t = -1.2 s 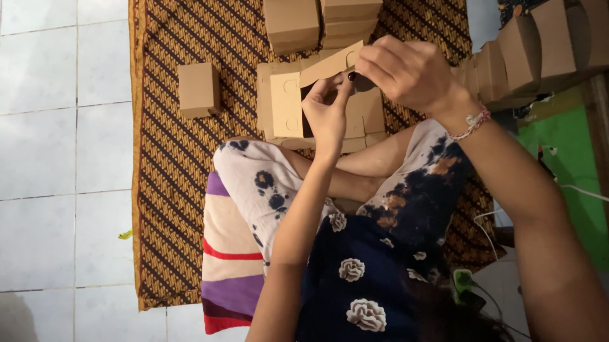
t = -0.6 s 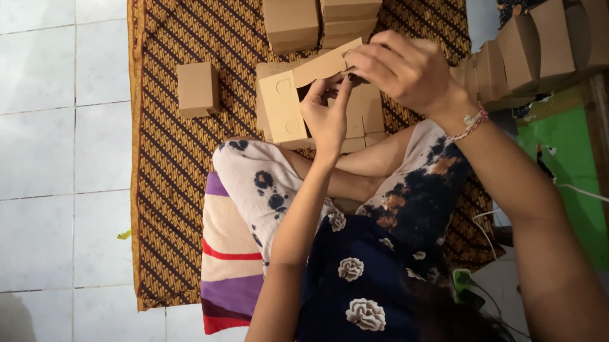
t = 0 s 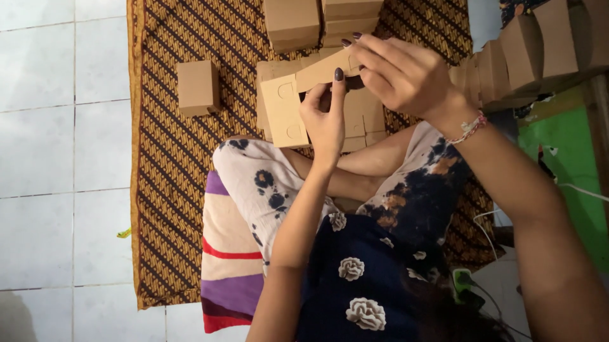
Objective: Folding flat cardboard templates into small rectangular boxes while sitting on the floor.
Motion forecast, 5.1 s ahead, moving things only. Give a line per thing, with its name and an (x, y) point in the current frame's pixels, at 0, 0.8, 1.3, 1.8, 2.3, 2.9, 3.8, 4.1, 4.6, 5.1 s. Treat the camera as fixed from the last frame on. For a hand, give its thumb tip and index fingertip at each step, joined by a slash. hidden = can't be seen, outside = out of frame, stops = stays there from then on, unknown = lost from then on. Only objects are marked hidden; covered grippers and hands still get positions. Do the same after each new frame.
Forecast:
brown cardboard box with flaps: (310, 99) (317, 103) (329, 93) (335, 102) (312, 87) (321, 88) (318, 96) (318, 95) (327, 94) (328, 109)
left hand: (340, 80)/(347, 92) (342, 85)/(362, 89) (235, 129)/(215, 109) (294, 153)/(297, 132) (269, 137)/(281, 123) (281, 126)/(293, 120) (300, 104)/(311, 102) (304, 102)/(313, 98) (321, 112)/(296, 105) (271, 98)/(277, 77)
right hand: (359, 58)/(368, 66) (345, 65)/(347, 56) (397, 21)/(377, 18) (381, 24)/(363, 21) (383, 55)/(421, 3) (366, 103)/(395, 48) (364, 133)/(352, 87) (361, 130)/(348, 93) (345, 128)/(354, 87) (354, 132)/(345, 131)

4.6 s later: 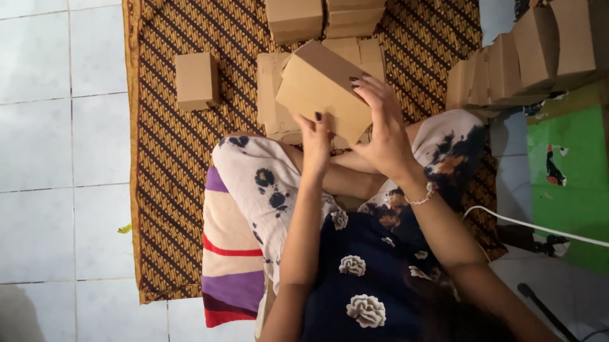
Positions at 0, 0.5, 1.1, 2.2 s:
brown cardboard box with flaps: (325, 92) (327, 109) (333, 104) (335, 96)
left hand: (320, 111)/(294, 102) (267, 97)/(274, 74) (292, 112)/(285, 79) (297, 113)/(283, 82)
right hand: (345, 128)/(354, 86) (354, 131)/(344, 131) (368, 127)/(363, 119) (372, 115)/(376, 98)

